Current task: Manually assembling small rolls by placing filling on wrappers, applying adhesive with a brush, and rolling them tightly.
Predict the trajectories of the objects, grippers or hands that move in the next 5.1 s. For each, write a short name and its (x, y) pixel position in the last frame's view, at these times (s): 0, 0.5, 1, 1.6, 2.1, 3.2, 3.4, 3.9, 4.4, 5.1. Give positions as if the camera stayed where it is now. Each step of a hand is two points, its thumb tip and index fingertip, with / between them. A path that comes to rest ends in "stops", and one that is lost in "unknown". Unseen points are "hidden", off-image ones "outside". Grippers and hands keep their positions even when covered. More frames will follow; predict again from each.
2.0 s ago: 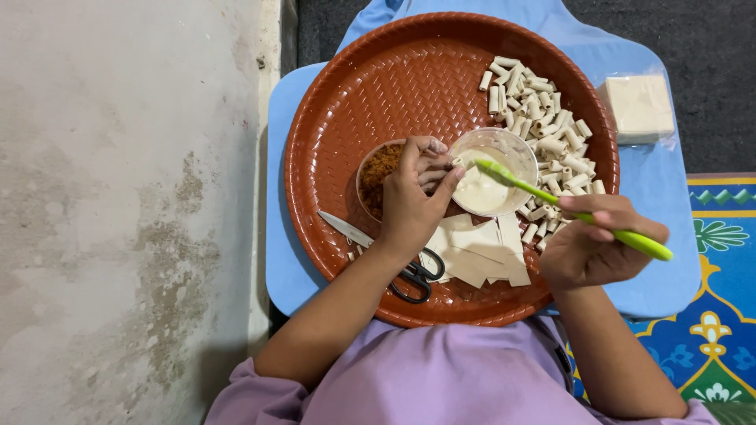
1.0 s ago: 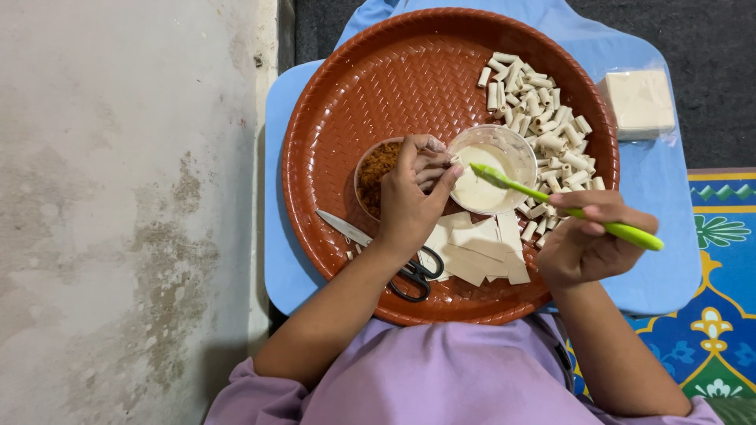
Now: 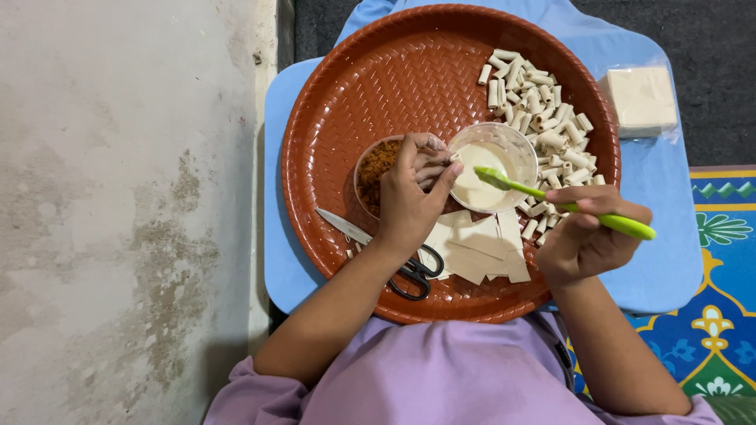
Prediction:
green silicone brush: (565, 203) (570, 172) (542, 156) stops
small rolled wrapper: (455, 157) (455, 159) (460, 165) (467, 170) (469, 171) (468, 172) (471, 172) (469, 174) (468, 168) (466, 165)
right hand: (588, 213)/(596, 205) (600, 162)/(609, 158) (499, 176)/(507, 183) (480, 174)/(485, 181) (489, 172)/(490, 175) (481, 172)/(479, 166) (480, 171)/(482, 165) (480, 174)/(483, 172) (497, 174)/(492, 168) (502, 181)/(482, 166)

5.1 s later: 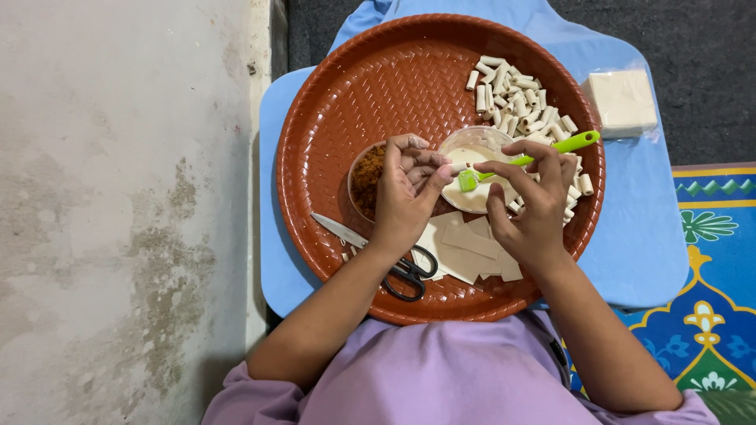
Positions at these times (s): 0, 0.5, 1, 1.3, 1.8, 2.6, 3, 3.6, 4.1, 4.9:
small rolled wrapper: (458, 168) (462, 170) (462, 172) (463, 171) (465, 178) (608, 144) hidden hidden hidden hidden
pale wrapper strip: (469, 241) (469, 241) (469, 241) (469, 241) (469, 241) (469, 241) (469, 241) (469, 241) (468, 234) (361, 151)
left hand: (444, 165)/(422, 145) (449, 168)/(427, 146) (449, 169)/(427, 147) (449, 169)/(427, 147) (459, 177)/(442, 156) (445, 171)/(432, 147) (443, 175)/(432, 151) (440, 168)/(428, 153) (488, 232)/(479, 202) (369, 164)/(372, 163)
right hand: (493, 183)/(474, 168) (494, 186)/(473, 169) (500, 190)/(474, 171) (498, 186)/(477, 169) (471, 182)/(477, 172) (608, 149)/(624, 151) (589, 153)/(596, 147) (500, 258)/(497, 239) (499, 259)/(502, 244) (425, 176)/(427, 166)

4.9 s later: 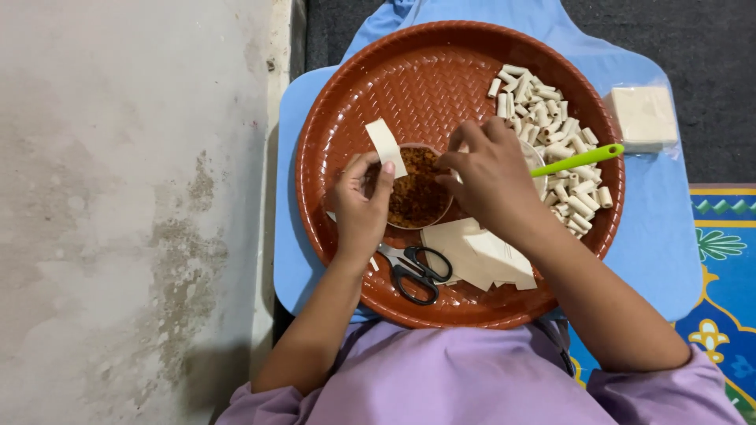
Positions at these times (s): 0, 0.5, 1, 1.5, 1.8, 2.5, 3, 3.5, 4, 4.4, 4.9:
pale wrapper strip: (386, 148) (387, 151) (399, 159) (412, 161) stops
left hand: (389, 162)/(392, 161) (390, 165)/(393, 161) (400, 169)/(399, 164) (410, 178)/(409, 169) (416, 180)/(411, 169) (424, 183)/(414, 169) (417, 179)/(407, 168) (417, 180)/(408, 168) (416, 182)/(408, 169) stops
right hand: (442, 177)/(445, 166) (434, 184)/(442, 176) (439, 173)/(442, 166) (430, 173)/(431, 171) (430, 172)/(431, 173) (434, 176)/(434, 175) (442, 170)/(448, 167) (430, 178)/(430, 174) (438, 170)/(441, 165) (433, 179)/(436, 172) (447, 168)/(449, 167)

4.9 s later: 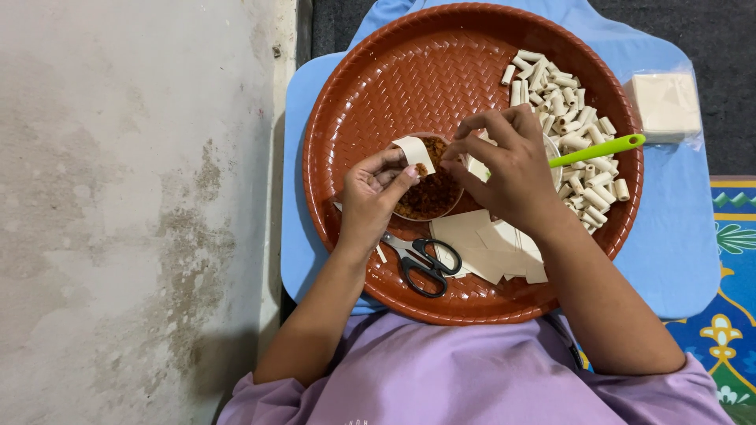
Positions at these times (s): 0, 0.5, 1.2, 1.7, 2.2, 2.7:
right hand: (451, 158)/(453, 156) (430, 170)/(431, 164) (433, 171)/(433, 167) (435, 168)/(434, 166) (446, 157)/(444, 155) (439, 168)/(439, 164)

